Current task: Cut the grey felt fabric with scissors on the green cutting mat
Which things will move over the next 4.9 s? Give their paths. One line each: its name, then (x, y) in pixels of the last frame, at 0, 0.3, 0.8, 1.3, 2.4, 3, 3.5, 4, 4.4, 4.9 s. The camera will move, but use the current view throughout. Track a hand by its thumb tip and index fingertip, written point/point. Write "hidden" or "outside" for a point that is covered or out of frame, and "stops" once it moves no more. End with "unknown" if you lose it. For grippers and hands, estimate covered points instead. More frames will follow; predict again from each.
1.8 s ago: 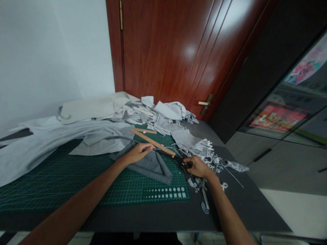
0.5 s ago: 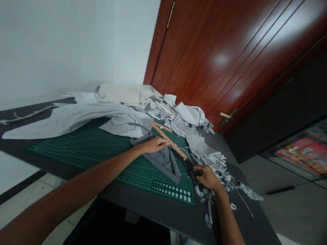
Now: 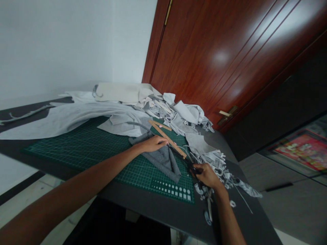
right hand: (192, 172)/(195, 177) (193, 173)/(195, 176) (195, 173)/(194, 175) (198, 172)/(193, 168) (193, 171)/(196, 174) stops

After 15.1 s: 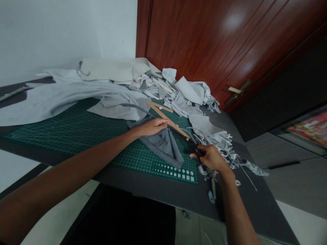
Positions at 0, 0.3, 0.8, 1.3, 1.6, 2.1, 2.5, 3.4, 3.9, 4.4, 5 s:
black-handled scissors: (193, 144) (193, 143) (195, 141) (200, 139) (198, 140) (196, 141) stops
right hand: (190, 155)/(200, 158) (191, 155)/(201, 158) (192, 153)/(203, 157) (196, 150)/(205, 154) (195, 152)/(204, 153) (194, 152)/(201, 151) (194, 152)/(200, 151) (195, 150)/(202, 152) stops

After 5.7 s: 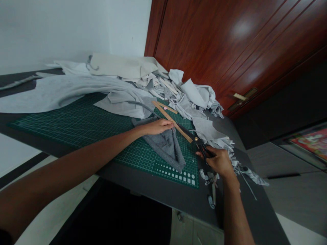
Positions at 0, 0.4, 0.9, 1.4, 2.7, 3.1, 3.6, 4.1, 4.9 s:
right hand: (198, 153)/(205, 157) (199, 151)/(206, 156) (201, 149)/(209, 153) (202, 148)/(208, 151) (199, 154)/(203, 156) (203, 153)/(204, 154) (203, 153)/(205, 154) (201, 154)/(205, 155) (204, 153)/(202, 152)

